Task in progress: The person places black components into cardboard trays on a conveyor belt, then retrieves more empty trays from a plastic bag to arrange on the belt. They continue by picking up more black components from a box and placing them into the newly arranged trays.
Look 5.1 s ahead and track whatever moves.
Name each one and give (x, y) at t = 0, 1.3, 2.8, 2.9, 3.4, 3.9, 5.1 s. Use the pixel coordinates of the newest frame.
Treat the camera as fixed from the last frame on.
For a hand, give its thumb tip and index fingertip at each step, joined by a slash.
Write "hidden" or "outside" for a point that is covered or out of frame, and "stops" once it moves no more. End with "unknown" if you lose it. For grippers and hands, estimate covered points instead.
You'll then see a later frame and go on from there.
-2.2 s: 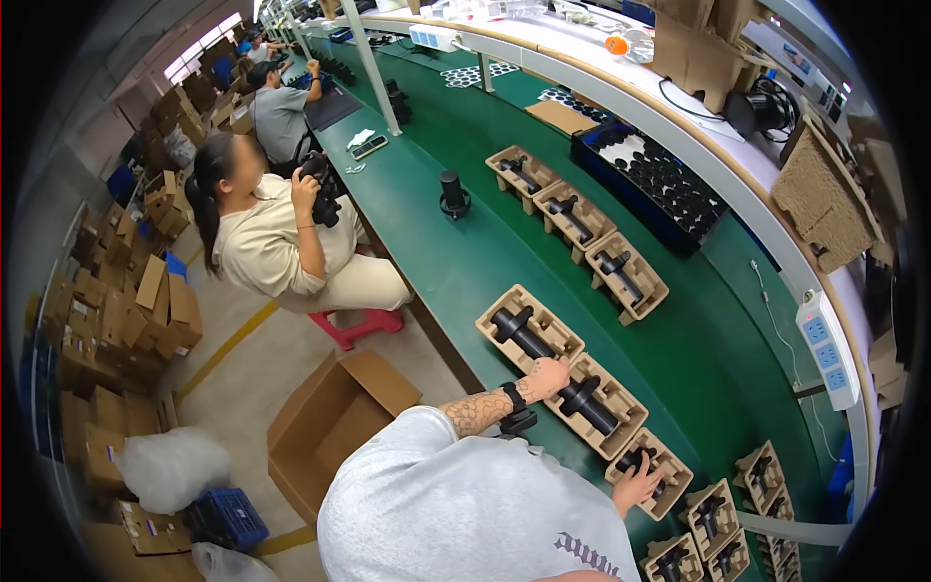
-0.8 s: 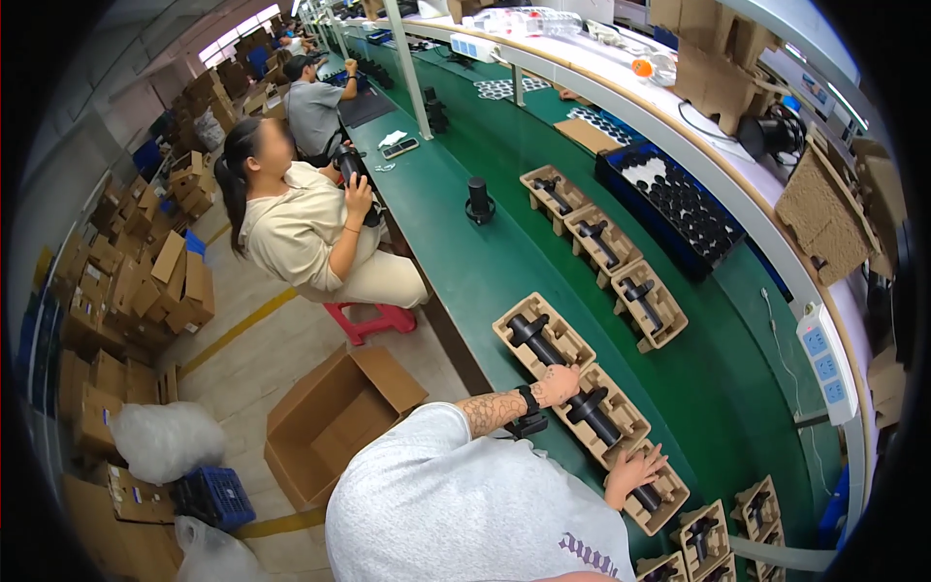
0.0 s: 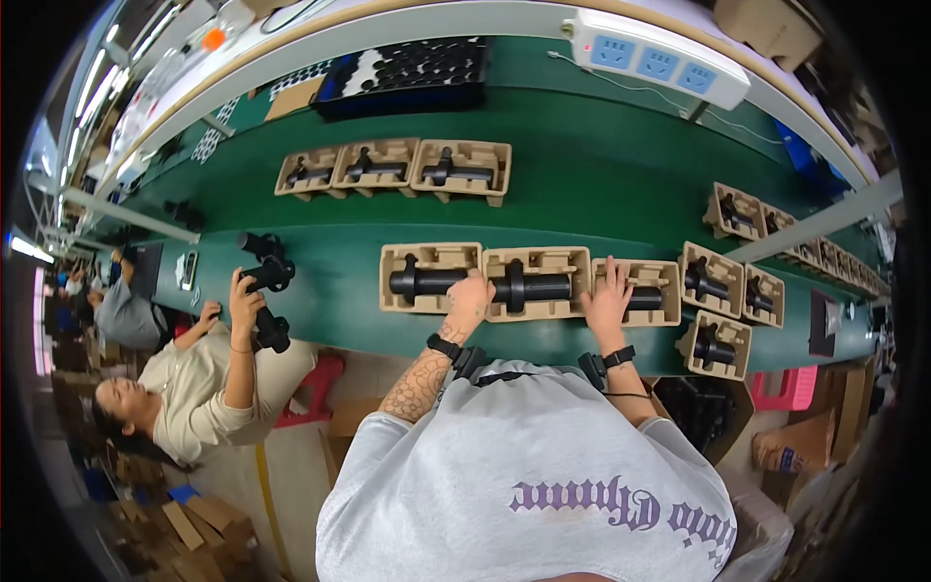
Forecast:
cardboard tray with black component: (429, 278) (558, 178) hidden hidden (502, 188) (446, 187) (446, 187)
cardboard tray with black component: (535, 284) (659, 188) hidden hidden (599, 206) (542, 200) (527, 200)
cardboard tray with black component: (636, 292) (749, 243) hidden hidden (679, 226) (630, 218) (608, 215)
cardboard tray with black component: (461, 169) (461, 169) (461, 169) (461, 169) (444, 179) (389, 178) (375, 183)
cardboard tray with black component: (374, 164) (374, 164) (374, 164) (374, 164) (364, 177) (325, 177) (319, 182)
cardboard tray with black component: (308, 172) (308, 172) (308, 172) (308, 172) (308, 177) (284, 177) (279, 187)
left hand: (491, 282)/(475, 282) (620, 191)/(604, 193) (582, 198)/(569, 197) (572, 204)/(561, 202) (562, 197)/(554, 201) (502, 190)/(490, 190) (452, 347)/(447, 343)
right hand: (587, 291)/(597, 288) (715, 229)/(724, 231) (642, 221)/(649, 207) (644, 226)/(650, 213) (631, 213)/(636, 208) (604, 204)/(608, 197) (642, 213)/(648, 223)

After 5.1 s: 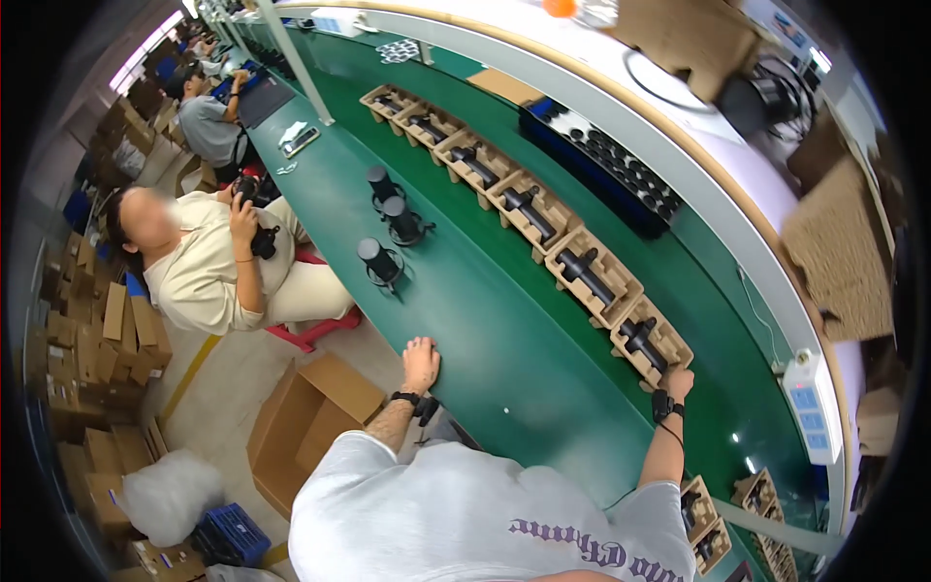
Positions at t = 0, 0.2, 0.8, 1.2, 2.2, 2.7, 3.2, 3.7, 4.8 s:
cardboard tray with black component: (532, 212) (502, 193) (446, 149) stops
cardboard tray with black component: (594, 276) (565, 249) (499, 191) stops
cardboard tray with black component: (650, 340) (628, 314) (554, 233) (596, 279) stops
cardboard tray with black component: (695, 508) (695, 508) (695, 508) (695, 508) (684, 481) (693, 495) (689, 490) (675, 474) (595, 442)
cardboard tray with black component: (710, 546) (710, 546) (710, 546) (710, 546) (710, 546) (710, 546) (710, 536) (697, 520) (640, 508)
cardboard tray with black component: (666, 551) (666, 551) (666, 551) (673, 573) outside (700, 578) outside (709, 547) (686, 571)
cardboard tray with black component: (476, 163) (445, 141) (405, 120) stops
cardboard tray with black component: (428, 127) (404, 110) (378, 100) stops
cardboard tray with black component: (388, 103) (370, 89) (356, 86) stops
left hand: (434, 352)/(433, 345) (441, 339)/(438, 334) (440, 336)/(438, 332) (512, 342)/(516, 336) (661, 465)/(655, 457) (687, 539)/(704, 529) (671, 534)/(682, 528) (669, 514)/(672, 504) (626, 475)/(609, 463)
right hand: (680, 360)/(677, 373) (661, 334)/(659, 348) (581, 281)/(592, 276) (653, 546)/(666, 544) outside outside outside (705, 571)/(709, 572) (652, 536)/(659, 537)

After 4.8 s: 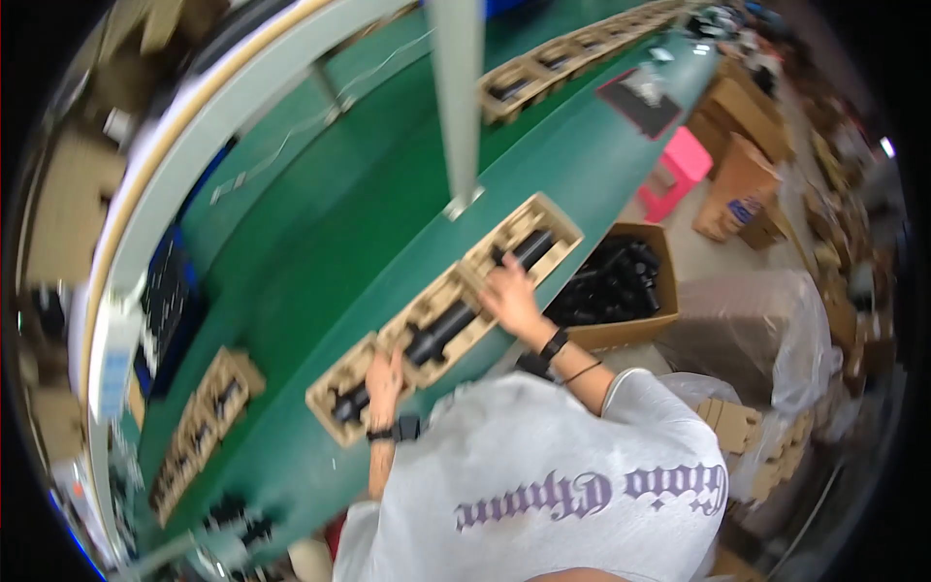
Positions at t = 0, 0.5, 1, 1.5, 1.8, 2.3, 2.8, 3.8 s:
cardboard tray with black component: (354, 393) (355, 396) (331, 418) (343, 392) (342, 393) (344, 399) (332, 397) (344, 392)
cardboard tray with black component: (438, 326) (439, 329) (418, 323) (414, 315) (420, 311) (426, 311) (405, 308) (416, 308)
cardboard tray with black component: (524, 247) (511, 255) (538, 233) (517, 250) (526, 250) (490, 281) stops
left hand: (397, 349)/(391, 363) (403, 353)/(396, 366) (362, 372)/(354, 387) (383, 343)/(372, 358) (384, 331)/(370, 345) (392, 333)/(378, 342) (386, 342)/(369, 346) (396, 338)/(393, 346)
right hand: (486, 294)/(491, 283) (489, 303)/(487, 283) (463, 276)/(459, 256) (459, 270)/(463, 261) (461, 267)/(463, 251) (495, 437)/(493, 418) (502, 259)/(505, 244) (490, 241)/(494, 231)

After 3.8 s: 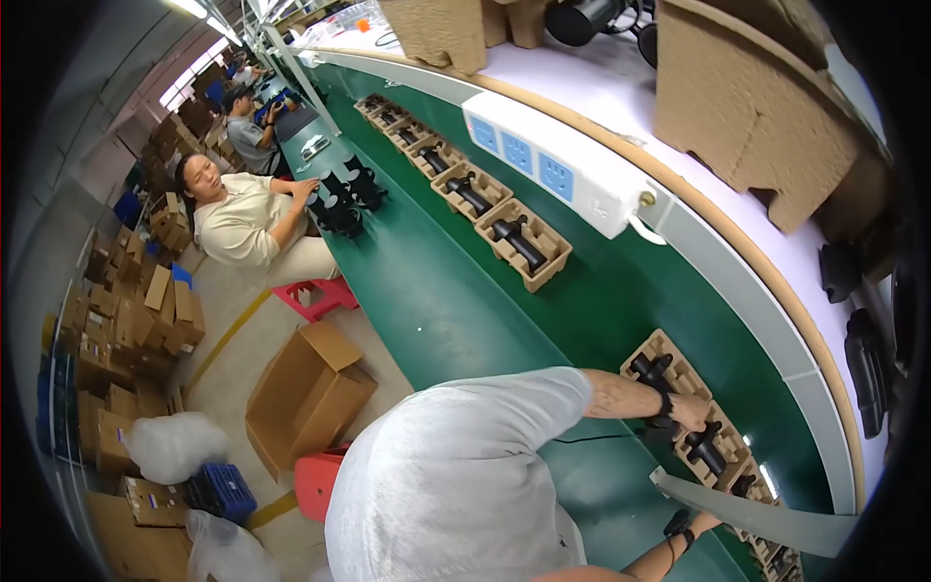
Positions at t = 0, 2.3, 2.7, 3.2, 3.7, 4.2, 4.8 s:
cardboard tray with black component: (663, 375) (452, 192) (462, 189) (454, 181) (453, 180) (452, 185) (461, 185)
cardboard tray with black component: (711, 444) (504, 222) (508, 219) (496, 213) (500, 210) stops
cardboard tray with black component: (749, 490) (533, 243) (528, 240) (529, 235) (532, 236) (535, 243) (545, 246)
left hand: (694, 426)/(685, 421) (463, 217)/(471, 213) (466, 206)/(480, 205) (454, 206)/(466, 202) (460, 206)/(475, 192) (457, 213)/(472, 198) (366, 218)/(368, 205)
right hand: (723, 496)/(725, 499) (507, 258)/(513, 256) (507, 257)/(512, 253) (497, 248)/(503, 245) (502, 247)/(506, 240) (508, 252)/(513, 247) (439, 231)/(450, 211)

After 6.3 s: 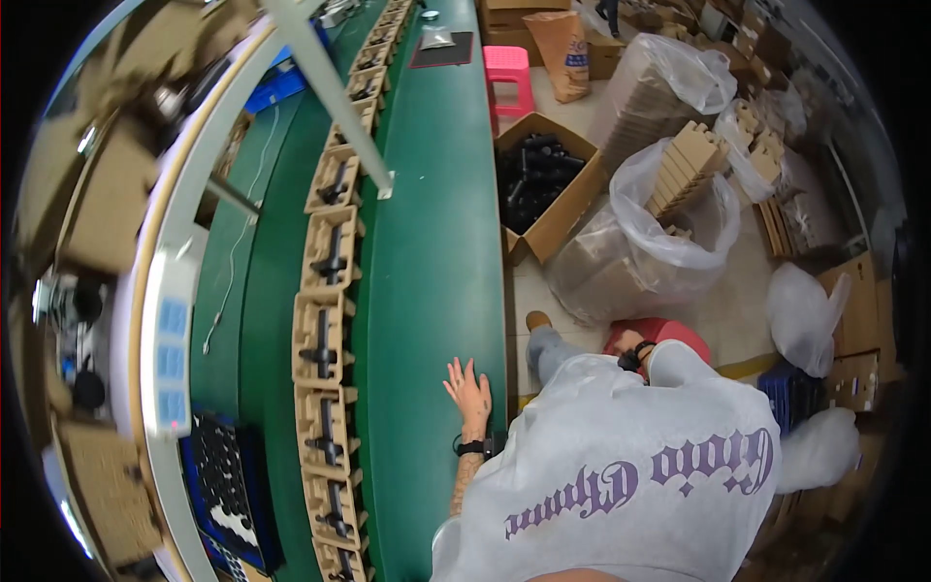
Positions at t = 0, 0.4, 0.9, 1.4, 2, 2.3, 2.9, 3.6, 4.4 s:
stack of empty cardboard trays: (685, 169) (685, 169) (673, 172) (677, 216) (666, 220) (664, 214) (642, 118) (423, 218) (432, 232)
left hand: (484, 373)/(472, 358) (487, 261)/(472, 244) (496, 223)/(475, 204) (653, 188)/(660, 189) (647, 189)/(652, 189) (646, 183)/(649, 183) (633, 145)/(633, 109) (424, 233)/(403, 224) (453, 283)/(465, 291)
right hand: (610, 348)/(615, 346) (658, 213)/(660, 207) (693, 175)/(696, 164) (665, 231)/(668, 233) (655, 222)/(650, 226) (660, 217)/(653, 222) (648, 177)/(621, 185) (492, 212)/(484, 219) (394, 227)/(394, 220)

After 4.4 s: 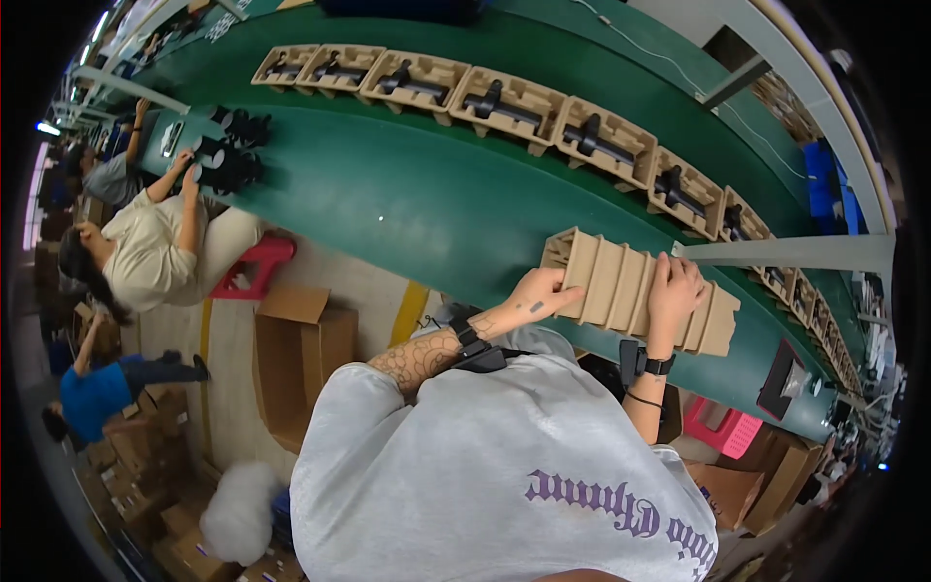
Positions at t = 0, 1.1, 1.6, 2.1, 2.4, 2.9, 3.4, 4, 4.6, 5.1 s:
stack of empty cardboard trays: (640, 292) (634, 281) (634, 280) (639, 278) (634, 276) (633, 276) (626, 271) (635, 271) (630, 265) (629, 265)
empty cardboard tray: (564, 271) (319, 160) (312, 162) (312, 162) (312, 162) (285, 155) (276, 151) stops
empty cardboard tray: hidden hidden (572, 265) (453, 196) (420, 183) (382, 159) (372, 157) stops
empty cardboard tray: hidden hidden hidden hidden hidden hidden (574, 253) (392, 202) (279, 214) (269, 197)
left hand: (581, 291)/(568, 297) (382, 165)/(373, 158) (599, 273)/(580, 282) (504, 218)/(496, 218) (471, 218)/(468, 215) (444, 178)/(436, 175) (600, 263)/(584, 272) (398, 231)/(400, 226) (312, 237)/(312, 239) (347, 201)/(338, 193)
right hand: (662, 256)/(669, 259) (664, 240)/(669, 244) (658, 235)/(664, 239) (658, 225)/(665, 231) (653, 225)/(660, 231) (650, 223)/(657, 228) (642, 217)/(650, 222) (641, 213)/(648, 220) (633, 208)/(641, 215) (634, 207)/(640, 214)

